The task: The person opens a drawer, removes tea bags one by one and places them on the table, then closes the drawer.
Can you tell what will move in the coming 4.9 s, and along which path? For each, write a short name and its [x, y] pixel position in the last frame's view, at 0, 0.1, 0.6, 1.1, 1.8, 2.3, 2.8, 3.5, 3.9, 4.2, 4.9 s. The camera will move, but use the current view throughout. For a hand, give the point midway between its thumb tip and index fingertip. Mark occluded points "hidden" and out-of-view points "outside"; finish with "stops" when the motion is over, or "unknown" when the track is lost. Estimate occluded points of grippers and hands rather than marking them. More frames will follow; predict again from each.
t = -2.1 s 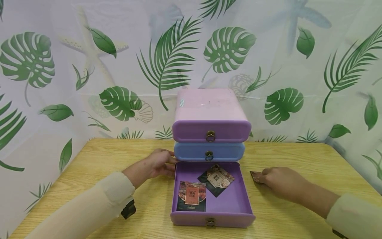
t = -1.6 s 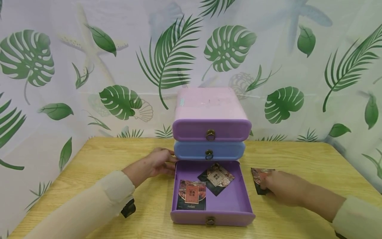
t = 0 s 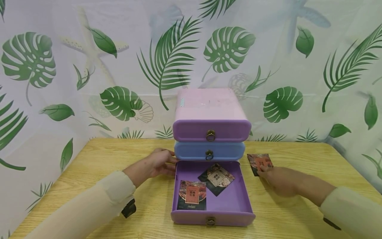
red and black tea bag: [261, 164] [260, 163] [260, 159] [259, 155] [258, 151] stops
right hand: [264, 172] [263, 171] [259, 167] [260, 163] [259, 160] [257, 158] [257, 155] [260, 158] [246, 169] [228, 181] [197, 189]

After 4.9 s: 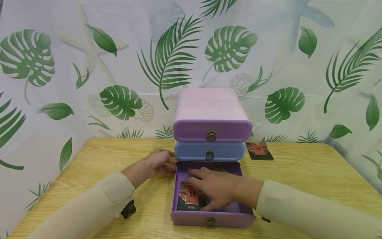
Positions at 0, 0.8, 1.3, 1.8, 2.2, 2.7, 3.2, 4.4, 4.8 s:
red and black tea bag: [192, 196] [193, 196] [194, 197] [201, 193] [210, 183] [227, 175] [245, 171] [279, 160] [294, 163]
right hand: [197, 189] [198, 190] [200, 190] [210, 186] [223, 178] [240, 168] [255, 164] [283, 156] [295, 158]

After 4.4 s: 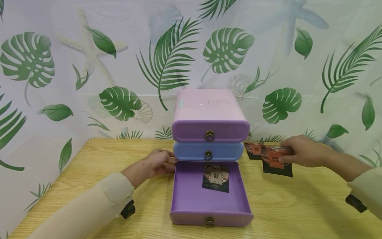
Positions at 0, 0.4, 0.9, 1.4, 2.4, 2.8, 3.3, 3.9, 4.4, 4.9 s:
red and black tea bag: [276, 160] [291, 163] [299, 175] [295, 179] [291, 174] [289, 166] [285, 158] [280, 152] stops
right hand: [281, 156] [293, 158] [296, 164] [290, 166] [287, 183] [285, 175] [281, 167] [276, 160] stops

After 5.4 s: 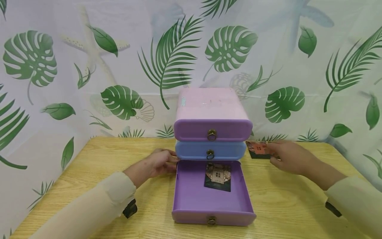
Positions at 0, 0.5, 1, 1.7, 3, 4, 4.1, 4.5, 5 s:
beige and black tea bag: [218, 177] [218, 177] [218, 177] [217, 177] [230, 169] [254, 166] [260, 164] [278, 156] [303, 152]
right hand: [268, 153] [244, 167] [225, 177] [220, 175] [235, 165] [261, 161] [266, 160] [282, 153] [308, 152]

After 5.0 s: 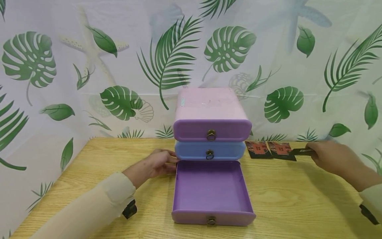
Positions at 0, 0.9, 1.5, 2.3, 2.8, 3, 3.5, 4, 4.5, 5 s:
beige and black tea bag: [302, 152] [320, 169] [317, 167] [308, 155] [305, 151] stops
right hand: [307, 152] [322, 165] [309, 172] [299, 160] [296, 157] unknown

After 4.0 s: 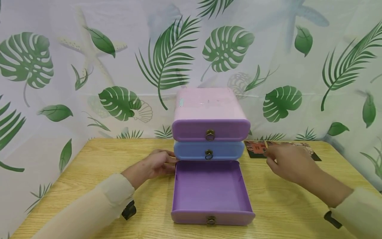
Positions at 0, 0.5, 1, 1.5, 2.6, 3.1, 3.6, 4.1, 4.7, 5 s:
right hand: [268, 156] [249, 173] [229, 211] [225, 232] [218, 220] [218, 218] [217, 217] [214, 213] stops

